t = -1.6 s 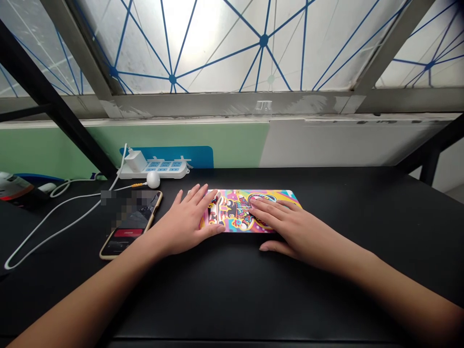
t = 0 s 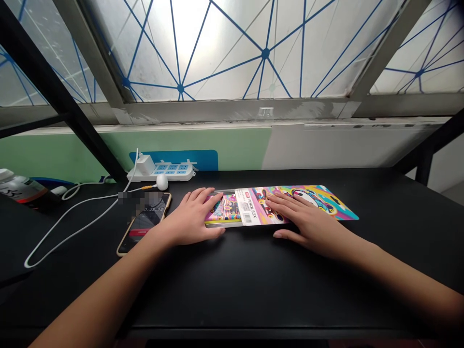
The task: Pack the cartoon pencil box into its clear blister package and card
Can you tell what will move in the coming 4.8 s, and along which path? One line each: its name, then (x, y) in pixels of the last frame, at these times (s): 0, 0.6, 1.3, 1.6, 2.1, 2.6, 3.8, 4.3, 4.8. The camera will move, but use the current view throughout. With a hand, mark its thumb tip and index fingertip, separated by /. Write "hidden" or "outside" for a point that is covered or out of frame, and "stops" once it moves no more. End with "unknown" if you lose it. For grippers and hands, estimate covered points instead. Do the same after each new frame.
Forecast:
green cartoon pencil box: (233, 207) (233, 207) (233, 207) (233, 207) (233, 207) (233, 207) (235, 200) (242, 202) (245, 203)
clear plastic blister tray: (231, 211) (234, 207) (232, 201) (244, 202) stops
colorful cartoon backing card: (294, 205) (296, 203) (349, 206) (304, 274) (264, 245) (260, 246) stops
left hand: (222, 229)/(222, 195) (231, 220)/(235, 200) (221, 215)/(221, 192) (231, 211)/(227, 192) (230, 215)/(232, 201) (220, 205)/(220, 192) (221, 205)/(221, 192) (221, 202)/(219, 188) (215, 197)/(212, 180)
right hand: (274, 232)/(263, 204) (248, 219)/(237, 202) (310, 201)/(285, 190) (254, 297)/(234, 268) (214, 281)/(201, 242) (204, 274)/(195, 236) (254, 199)/(255, 188) (252, 201)/(258, 191) (262, 198)/(265, 189)

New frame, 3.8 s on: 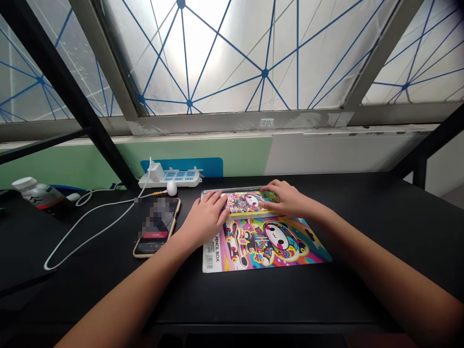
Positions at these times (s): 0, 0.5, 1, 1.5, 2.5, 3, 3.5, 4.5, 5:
green cartoon pencil box: (244, 203) (249, 204) (252, 203) (279, 263) (265, 225) (272, 231) (272, 229) (260, 227) (259, 226)
left hand: (228, 209)/(228, 197) (228, 206)/(226, 193) (223, 200)/(220, 185) (220, 270)/(229, 261) (225, 242)/(221, 206) (225, 248)/(214, 199) (221, 230)/(219, 218) (222, 239)/(214, 205) (222, 246)/(211, 200)
right hand: (259, 203)/(259, 193) (257, 205)/(263, 196) (267, 202)/(269, 193) (316, 282)/(294, 268) (288, 236)/(277, 211) (301, 202)/(298, 199) (300, 243)/(293, 220) (271, 222)/(267, 215) (244, 215)/(249, 214)

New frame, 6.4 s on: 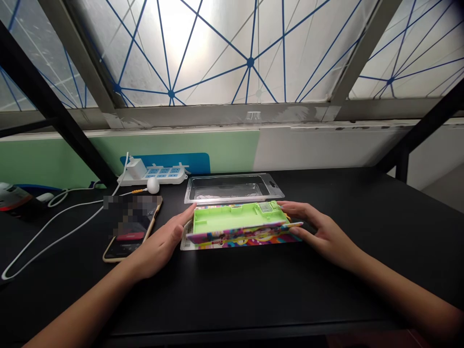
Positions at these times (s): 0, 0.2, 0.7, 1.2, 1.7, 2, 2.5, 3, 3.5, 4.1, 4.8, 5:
green cartoon pencil box: (239, 220) (240, 222) (239, 201) (231, 184) (230, 186) (230, 186) (230, 186) (225, 199) (226, 208) (232, 208) (234, 210) (237, 212)
clear plastic blister tray: (233, 188) (233, 188) (233, 188) (233, 188) (233, 188) (233, 188) (233, 188) (229, 196) (231, 205) (238, 206) (241, 207) (243, 208)
colorful cartoon backing card: (238, 235) (238, 235) (238, 235) (238, 235) (238, 235) (246, 216) (259, 228) (282, 228) (299, 210) (312, 204) (308, 207) (302, 210)
left hand: (185, 225)/(194, 205) (191, 232)/(192, 200) (208, 219)/(191, 178) (211, 196)/(202, 176) (215, 205)/(216, 188) (205, 204)/(209, 193) (215, 213)/(213, 192) (215, 206)/(216, 202) (220, 215)/(223, 204) (217, 215)/(224, 206) (222, 218)/(226, 206) (230, 222)/(235, 210)
right hand: (290, 228)/(282, 207) (284, 228)/(280, 206) (281, 214)/(278, 193) (261, 193)/(257, 181) (251, 232)/(242, 217) (252, 259)/(237, 224) (250, 231)/(253, 218) (269, 208)/(279, 211) (273, 198)/(277, 204) (284, 197)/(288, 200) (273, 195)/(279, 200) (269, 197)/(274, 202)

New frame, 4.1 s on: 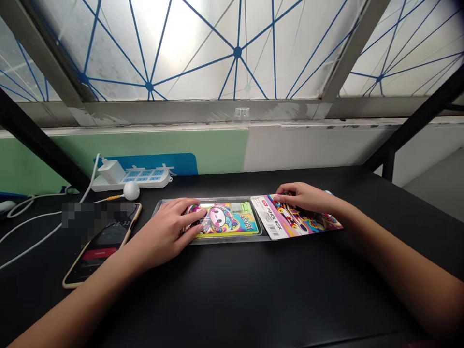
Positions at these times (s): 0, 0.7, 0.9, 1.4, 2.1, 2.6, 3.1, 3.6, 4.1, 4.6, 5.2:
green cartoon pencil box: (214, 219) (216, 221) (218, 225) (218, 225) hidden hidden hidden hidden (224, 190) (220, 209) (221, 212)
clear plastic blister tray: (217, 220) (221, 222) (222, 225) (219, 226) (141, 239) hidden hidden hidden (222, 190) (218, 209) (221, 214)
colorful cartoon backing card: (301, 214) (295, 220) (289, 225) (294, 221) (241, 223) (234, 222) (232, 226) (232, 216) (227, 206) (222, 225) (227, 233)
left hand: (199, 226)/(209, 214) (204, 229)/(210, 213) (212, 234)/(219, 218) (166, 190)/(184, 187) (152, 189)/(175, 185) (179, 211)/(173, 185) (179, 204)/(172, 188) (173, 195)/(179, 194) (164, 190)/(174, 198) (186, 199)/(185, 198) (200, 231)/(196, 198)
right hand: (273, 201)/(277, 204) (261, 200)/(268, 204) (257, 202)/(262, 207) (264, 202)/(270, 204) (206, 207)/(211, 195) (243, 204)/(246, 194) (252, 208)/(255, 205) (256, 201)/(263, 194) (261, 198)/(272, 194) (258, 223)/(251, 212) (251, 228)/(244, 205)

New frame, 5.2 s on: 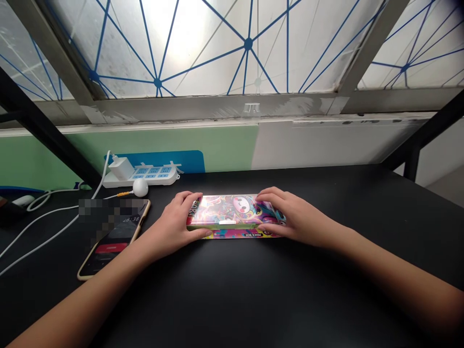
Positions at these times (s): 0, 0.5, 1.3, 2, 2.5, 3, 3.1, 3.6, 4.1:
colorful cartoon backing card: (236, 232) (240, 231) (236, 187) (236, 199) (243, 201) (241, 202) (241, 200) (251, 204) (259, 207)
left hand: (209, 229)/(205, 196) (207, 229)/(207, 194) (203, 209)/(187, 175) (213, 227)/(216, 209) (212, 224)/(206, 194) (211, 223)/(205, 194) (211, 223)/(205, 194) (211, 218)/(209, 193) (201, 205)/(199, 194)
right hand: (262, 228)/(254, 204) (268, 224)/(260, 189) (267, 219)/(268, 182) (265, 213)/(255, 207) (255, 235)/(240, 209) (267, 237)/(252, 210) (274, 236)/(259, 211) (244, 246)/(236, 209) (244, 247)/(233, 212)

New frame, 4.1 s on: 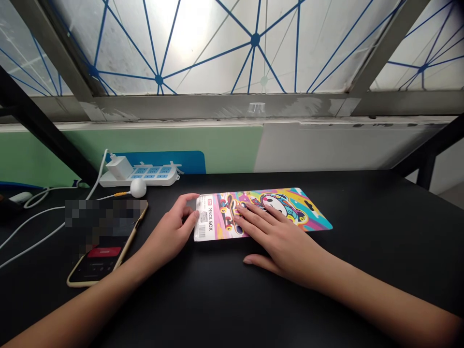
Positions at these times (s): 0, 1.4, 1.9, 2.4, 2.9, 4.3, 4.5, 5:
green cartoon pencil box: hidden (200, 210) (206, 212) (225, 205) stops
clear plastic blister tray: hidden (201, 212) (207, 213) (211, 212) (214, 209) (230, 204) stops
colorful cartoon backing card: (261, 214) (278, 213) (279, 211) (301, 211) (339, 193) (238, 268) stops
left hand: (199, 209)/(198, 197) (162, 205)/(161, 196) (210, 232)/(215, 207) (208, 232)/(210, 203) (204, 228)/(210, 203) (218, 213)/(224, 200) stops
right hand: (244, 256)/(234, 218) (286, 233)/(260, 219) (250, 238)/(234, 215) (290, 226)/(258, 214) (311, 210)/(275, 205) (193, 301)/(180, 269) (190, 290)/(179, 260) (228, 217)/(231, 227)

